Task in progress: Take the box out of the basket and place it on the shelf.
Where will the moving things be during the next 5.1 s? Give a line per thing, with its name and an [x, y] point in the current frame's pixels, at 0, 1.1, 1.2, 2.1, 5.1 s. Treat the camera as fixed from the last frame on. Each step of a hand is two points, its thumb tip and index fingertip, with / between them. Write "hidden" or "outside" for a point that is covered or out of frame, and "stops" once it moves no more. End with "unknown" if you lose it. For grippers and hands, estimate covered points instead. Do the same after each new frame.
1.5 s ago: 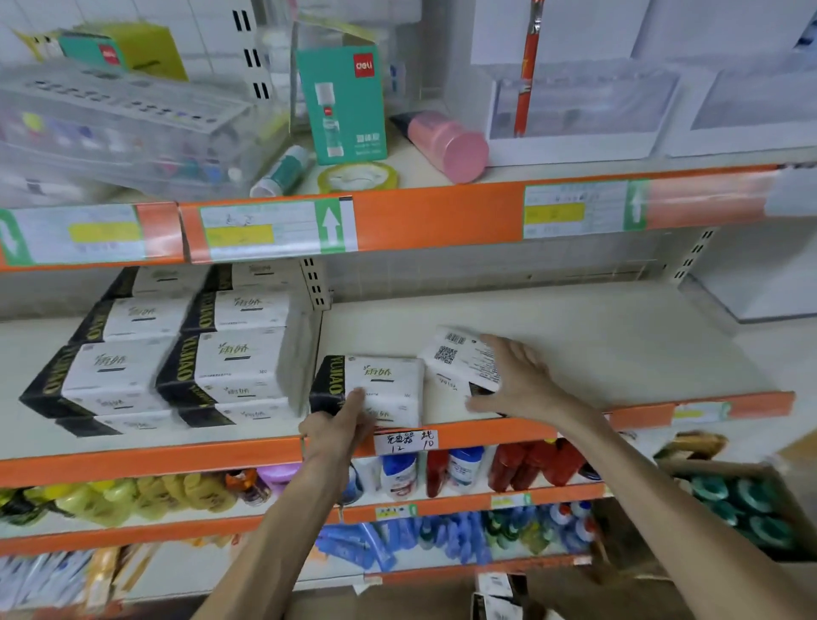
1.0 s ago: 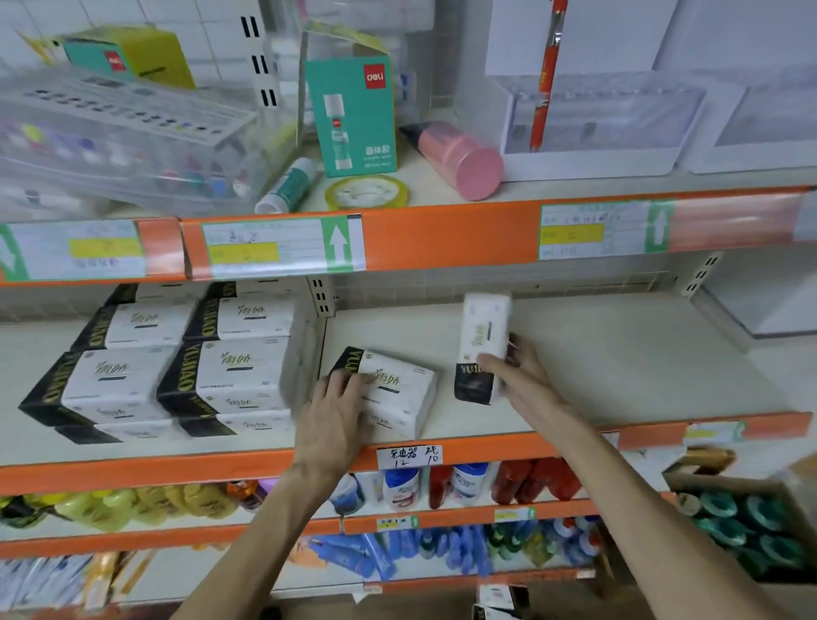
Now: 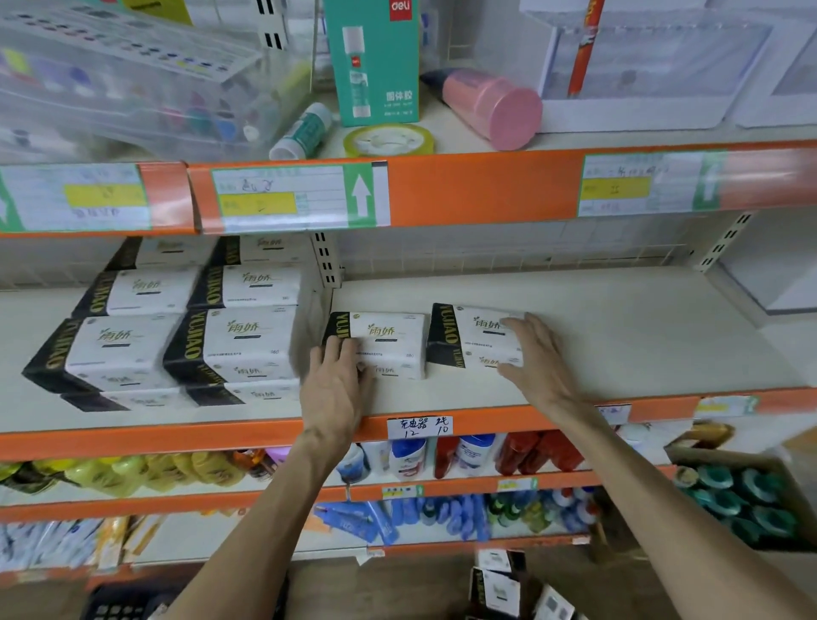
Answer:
white and black tissue pack: [377, 343] [367, 290] stops
white and black tissue pack: [475, 337] [445, 287] [444, 287] [452, 289] [452, 289]
left hand: [367, 368]/[353, 346] [347, 322]/[342, 281] [341, 326]/[343, 282] [189, 609]/[205, 581] outside
right hand: [503, 367]/[506, 319] [485, 307]/[461, 271] [485, 308]/[460, 271] [306, 521]/[308, 494] outside/[165, 614]

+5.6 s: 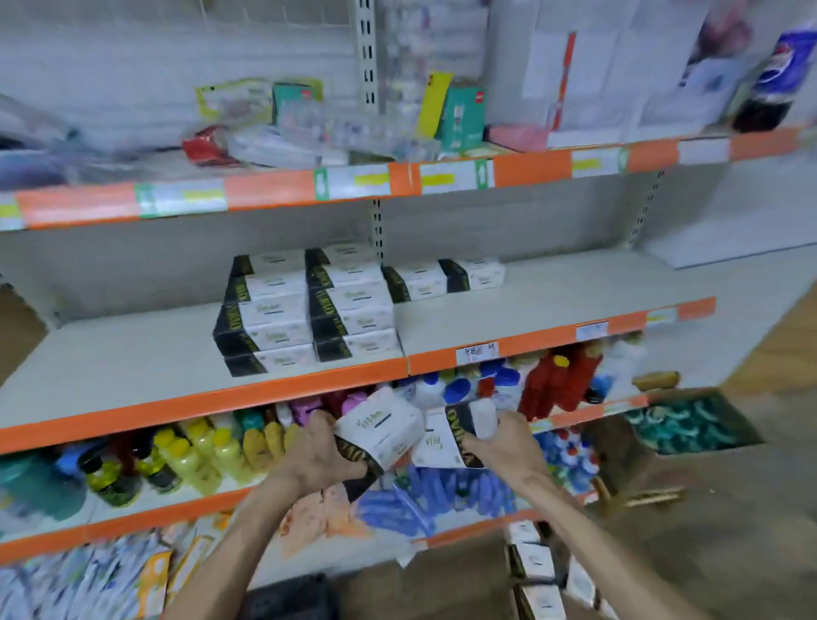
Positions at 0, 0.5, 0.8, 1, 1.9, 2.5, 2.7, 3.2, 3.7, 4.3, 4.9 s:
white and black tissue pack: [378, 435] [478, 348] [484, 310] [466, 301] [447, 298] [448, 296] [446, 297] [445, 295] [442, 295] [436, 292] [443, 284]
white and black tissue pack: [453, 435] [567, 343] [559, 301] [539, 290] [507, 289] [522, 292] [521, 292] [528, 287] [497, 285] [492, 282] [504, 270]
left hand: [372, 466]/[333, 431] [465, 382]/[425, 332] [476, 338]/[438, 296] [460, 324]/[425, 292] [428, 316]/[418, 294] [425, 312]/[422, 295] [422, 312]/[422, 294] [414, 312]/[420, 291] [413, 310]/[418, 290] [413, 309]/[408, 285] [397, 378]/[398, 364]
right hand: [457, 435]/[480, 444] [580, 346]/[583, 356] [576, 302]/[590, 312] [561, 289]/[569, 300] [516, 296]/[527, 295] [512, 295]/[525, 279] [520, 300]/[528, 279] [531, 283]/[548, 285] [506, 297]/[507, 278] [499, 295]/[499, 274] [443, 326]/[435, 312]

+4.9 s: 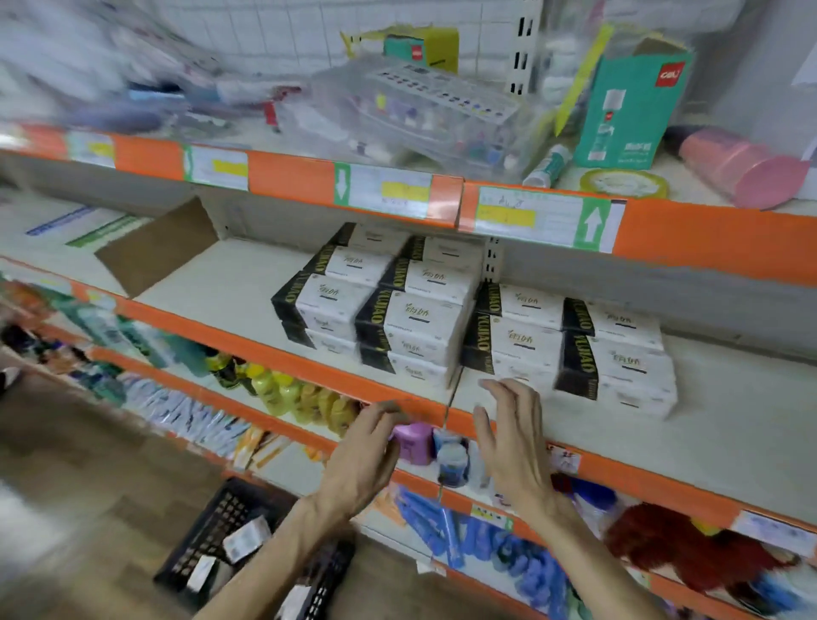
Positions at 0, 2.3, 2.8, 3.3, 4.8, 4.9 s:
white and black tissue pack: hidden hidden hidden [172, 443] [475, 497] [497, 490]
white and black tissue pack: hidden hidden [255, 543] [212, 461] outside outside

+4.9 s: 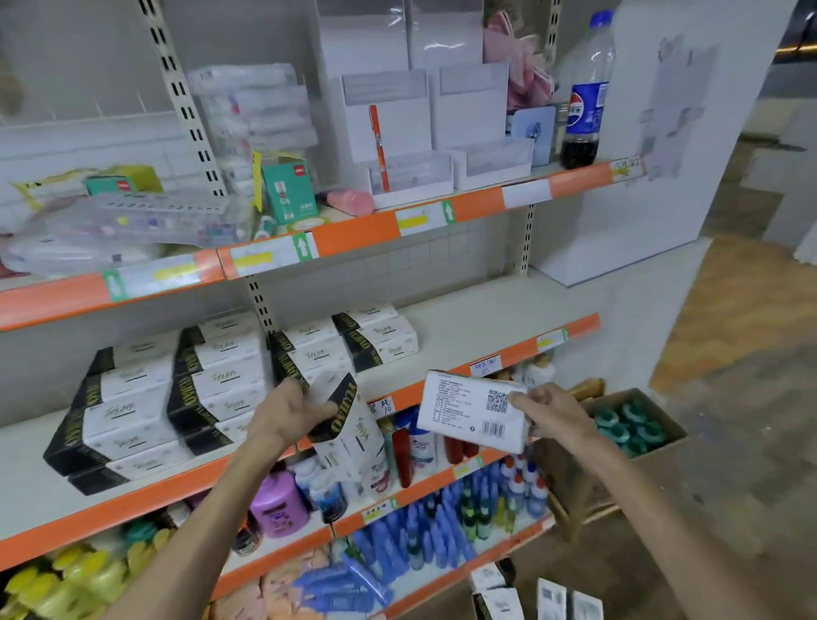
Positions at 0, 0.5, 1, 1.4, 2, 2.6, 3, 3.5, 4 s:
white and black tissue pack: [345, 427] [336, 347] [327, 316] [328, 337] [321, 340] [319, 334] [298, 325] stops
white and black tissue pack: [474, 410] [424, 337] [398, 312] [405, 312] [395, 314] [389, 316] [365, 308] stops
left hand: [335, 405]/[316, 410] [331, 323]/[307, 328] [308, 286]/[289, 291] [292, 347]/[300, 365] [297, 354]/[296, 362] [327, 352]/[289, 359] [323, 343]/[300, 348] [313, 344]/[289, 346] [308, 352]/[289, 347]
right hand: [512, 398]/[520, 406] [454, 324]/[459, 332] [424, 297]/[425, 309] [429, 300]/[429, 309] [423, 312]/[411, 292] [397, 324]/[411, 297] [372, 314]/[390, 293] [370, 307]/[383, 288] [387, 314]/[394, 297]

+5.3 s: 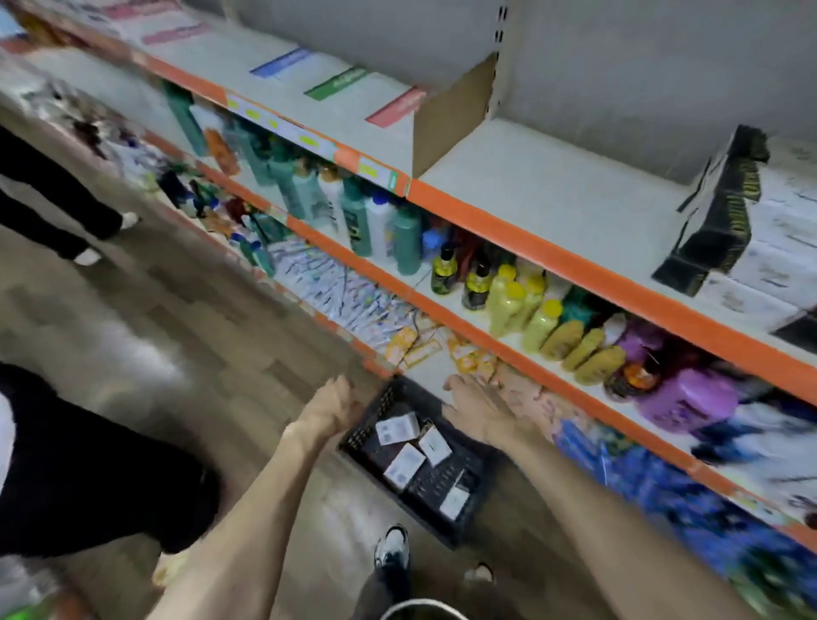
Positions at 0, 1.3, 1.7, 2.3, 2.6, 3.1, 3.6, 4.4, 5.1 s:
white and black tissue pack: [405, 467] hidden hidden [465, 412] [623, 397] outside outside outside outside
white and black tissue pack: [456, 499] [459, 487] [446, 478] [548, 427] [707, 423] outside outside outside outside
right hand: [444, 403]/[447, 387] [442, 488]/[470, 482] [440, 489]/[455, 473] [544, 475]/[577, 433] [698, 467]/[768, 428] outside outside outside outside

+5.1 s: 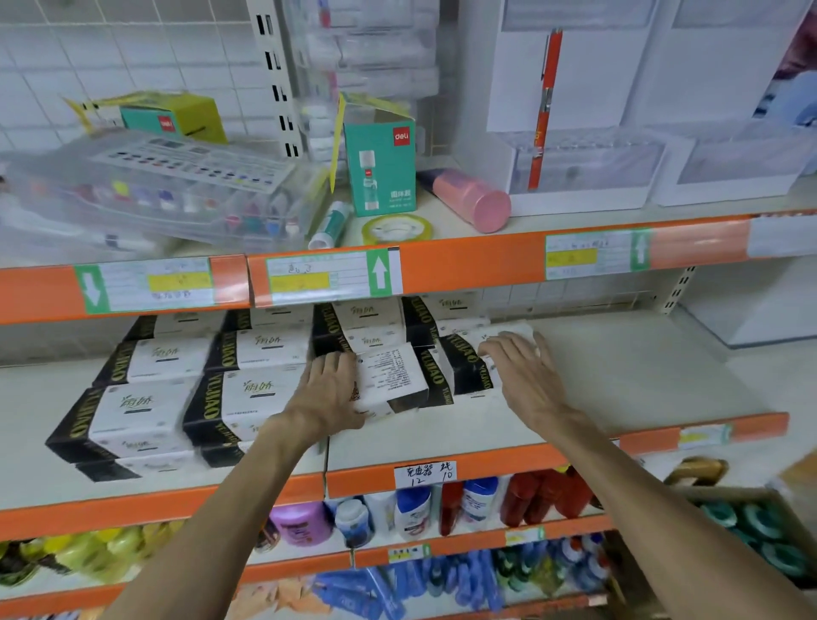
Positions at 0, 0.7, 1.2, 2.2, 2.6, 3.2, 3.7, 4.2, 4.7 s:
white and black tissue pack: [387, 378] [382, 356] [371, 379] [369, 358] [369, 360] [370, 362] [358, 366] hidden hidden
white and black tissue pack: [486, 354] [486, 353] [489, 358] [457, 354] [457, 354] [457, 351] [453, 357] hidden hidden
left hand: [365, 416]/[354, 357] [382, 362]/[394, 365] [388, 402]/[386, 401] [346, 389]/[330, 365] [344, 389]/[329, 361] [338, 406]/[339, 359] [239, 421]/[244, 390] outside outside
right hand: [524, 395]/[485, 359] [500, 382]/[477, 348] [499, 376]/[533, 331] [469, 368]/[495, 336] [469, 369]/[497, 336] [467, 365]/[478, 335] [428, 372]/[435, 353] outside outside

